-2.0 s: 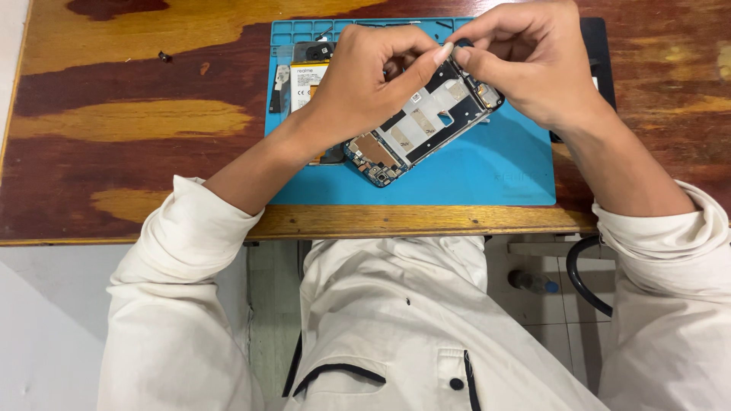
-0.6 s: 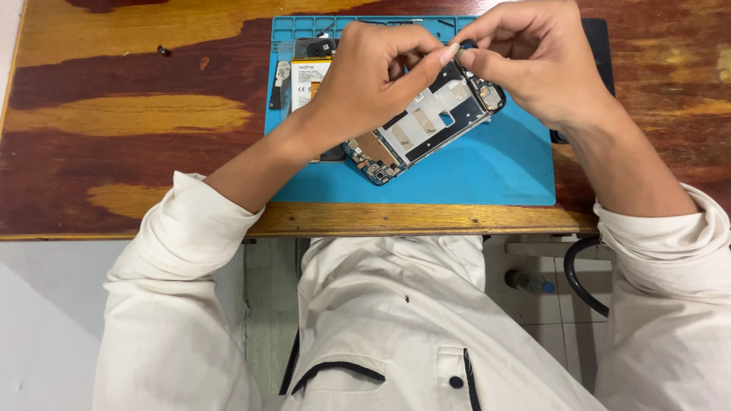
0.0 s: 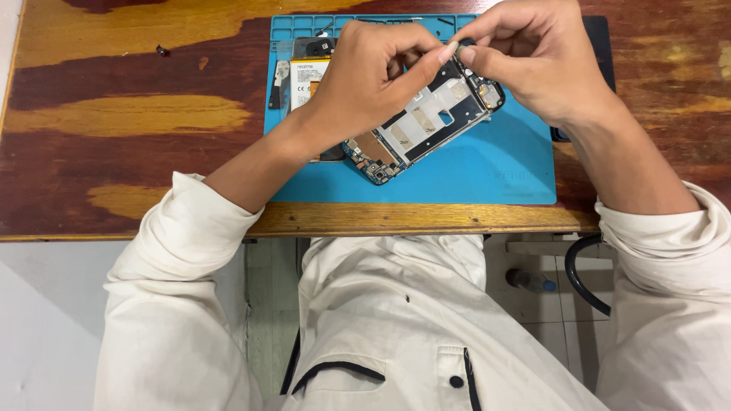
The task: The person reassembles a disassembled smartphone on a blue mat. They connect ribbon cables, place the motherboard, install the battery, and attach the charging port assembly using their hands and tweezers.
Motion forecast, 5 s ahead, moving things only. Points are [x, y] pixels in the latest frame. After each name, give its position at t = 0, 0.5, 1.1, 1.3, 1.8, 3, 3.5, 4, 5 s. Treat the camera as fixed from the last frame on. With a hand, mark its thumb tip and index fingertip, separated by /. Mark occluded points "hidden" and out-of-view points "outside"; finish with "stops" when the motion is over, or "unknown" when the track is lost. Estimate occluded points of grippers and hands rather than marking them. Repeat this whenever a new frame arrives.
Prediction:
left hand: [447, 56]/[440, 65] [449, 56]/[443, 63] [451, 57]/[445, 64] [449, 56]/[444, 65] [448, 57]/[441, 65] [443, 59]/[444, 64] [448, 57]/[446, 61] [452, 55]/[444, 64] [453, 41]/[446, 58]
right hand: [465, 52]/[458, 50] [467, 52]/[460, 49] [470, 53]/[463, 52] [468, 52]/[463, 52] [467, 54]/[461, 51] [465, 53]/[462, 47] [468, 52]/[463, 45] [470, 50]/[463, 45] [471, 44]/[465, 26]

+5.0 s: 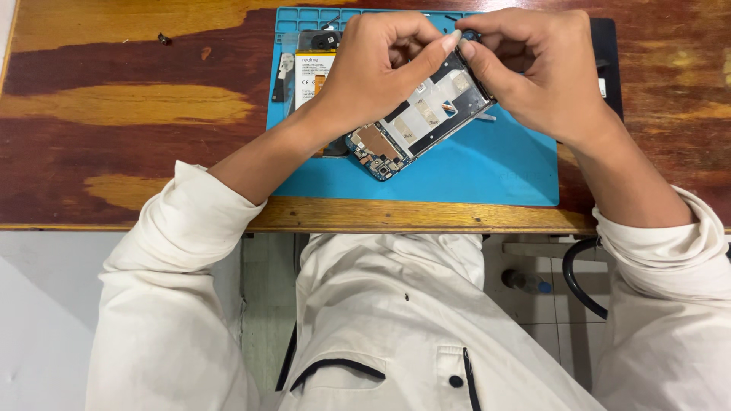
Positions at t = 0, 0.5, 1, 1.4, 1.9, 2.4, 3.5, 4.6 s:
left hand: [452, 44]/[445, 60] [460, 39]/[450, 56] [459, 42]/[452, 57] [460, 43]/[452, 54] [462, 41]/[453, 50] [463, 40]/[456, 50] [460, 47]/[456, 56] [466, 45]/[454, 62]

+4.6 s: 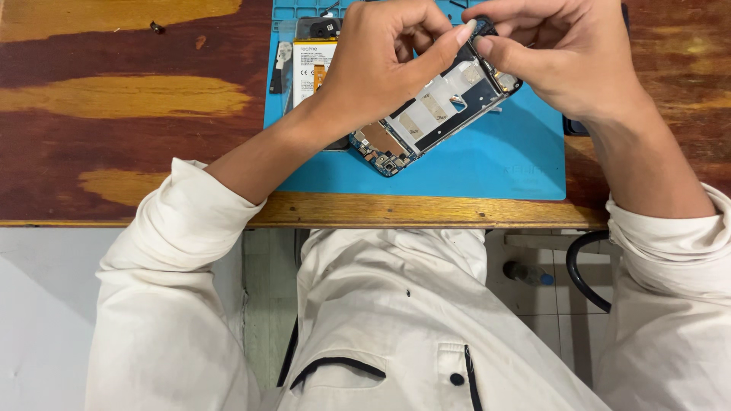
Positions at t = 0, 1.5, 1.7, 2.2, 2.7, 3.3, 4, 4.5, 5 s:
open smartphone chassis: [434, 103] [432, 99] [432, 96] [433, 96] [433, 96] [433, 95] [430, 95] [431, 89] [427, 84]
left hand: [466, 33]/[453, 52] [461, 35]/[447, 51] [459, 32]/[445, 48] [461, 31]/[447, 47] [463, 33]/[448, 48] [459, 30]/[448, 48] [444, 17]/[431, 45] [448, 30]/[436, 43] [439, 23]/[436, 32]
right hand: [482, 42]/[477, 15] [499, 46]/[481, 22] [490, 40]/[485, 26] [486, 46]/[483, 43] [487, 44]/[487, 40] [496, 41]/[485, 37] [518, 37]/[504, 19] [574, 103]/[576, 91] [563, 112]/[569, 100]

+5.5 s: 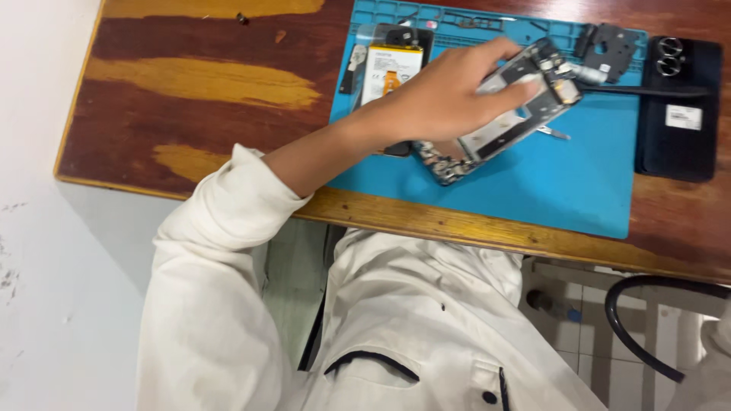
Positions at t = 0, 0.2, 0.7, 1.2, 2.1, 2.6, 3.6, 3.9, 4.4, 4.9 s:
open smartphone chassis: [496, 114] [485, 128] [465, 161] [467, 165] [473, 166] [473, 166] [478, 168] [480, 168] [481, 171] [474, 172]
orange ribbon cable: [391, 83] [391, 83] [391, 83] [391, 83] [391, 160] [404, 133] [437, 139] stops
black tweezers: [645, 91] [645, 91] [645, 91] [580, 157] hidden hidden outside stops
left hand: [542, 93]/[533, 60] [499, 179]/[509, 74] [477, 202]/[510, 115] [461, 170]/[474, 120] [394, 137]/[414, 105] [420, 101]/[416, 88] [496, 249]/[539, 140] [498, 246]/[530, 145] [507, 238]/[550, 193] [509, 225]/[532, 202]
right hand: [615, 99]/[631, 84] [602, 76]/[617, 47] [606, 112]/[613, 94] [570, 163]/[585, 154] [625, 83]/[630, 66] [622, 89]/[627, 70] [545, 140]/[537, 146] [538, 145]/[536, 147] [555, 134]/[547, 110] [546, 111]/[550, 99]

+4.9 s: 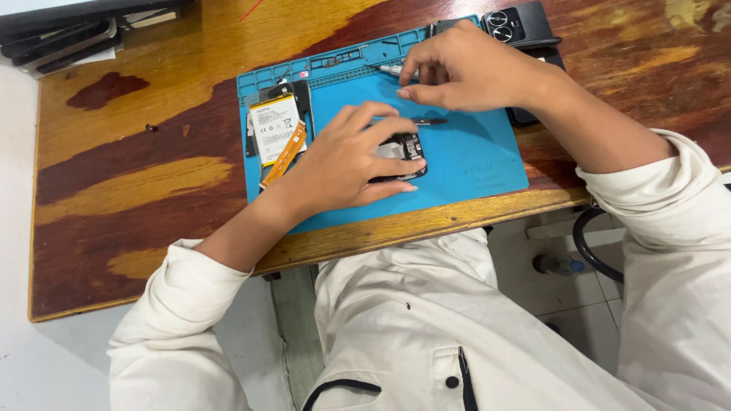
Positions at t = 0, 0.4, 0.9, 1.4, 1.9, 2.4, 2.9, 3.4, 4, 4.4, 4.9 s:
open smartphone chassis: [371, 163] [370, 158] [371, 158] [400, 160] [393, 161] stops
metal pry tool: [423, 122] [423, 122] [395, 117] [383, 104] stops
left hand: [410, 194]/[420, 169] [408, 191]/[416, 165] [384, 190]/[386, 120] [420, 197]/[414, 123] [358, 107]/[347, 91] [390, 193]/[383, 159] [421, 224]/[439, 173] [424, 220]/[447, 170] [420, 218]/[443, 171] [422, 227]/[442, 173] [422, 221]/[443, 174]
right hand: [407, 94]/[410, 83] [406, 94]/[411, 84] [439, 125]/[429, 109] [449, 118]/[450, 101] [446, 149]/[425, 120] [437, 136]/[431, 121] [441, 140]/[434, 125] [440, 143]/[436, 131] [429, 131]/[433, 120] [413, 82]/[425, 75] [416, 82]/[425, 72]

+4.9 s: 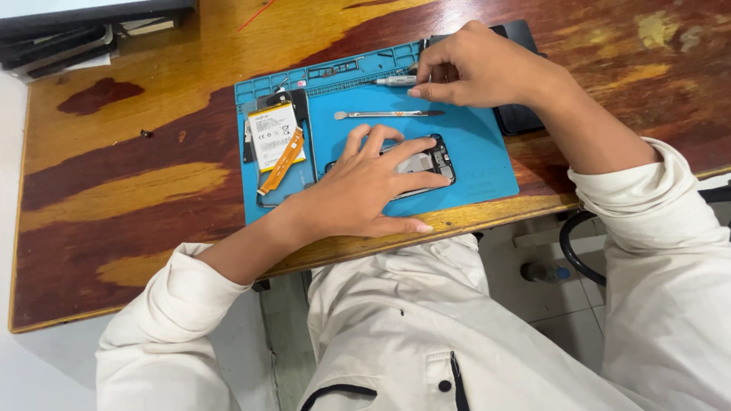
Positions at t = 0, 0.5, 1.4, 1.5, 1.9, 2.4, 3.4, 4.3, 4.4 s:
orange ribbon cable: [283, 162] [283, 162] [283, 162] [283, 162] [283, 162] [283, 162] [283, 162] [275, 168] [293, 146]
left hand: [425, 234]/[446, 186] [419, 239]/[439, 182] [416, 231]/[436, 181] [415, 227]/[436, 179] [415, 229]/[429, 178] [411, 237]/[426, 182] [415, 224]/[428, 177] [291, 141]/[287, 126] [288, 112]/[281, 99]

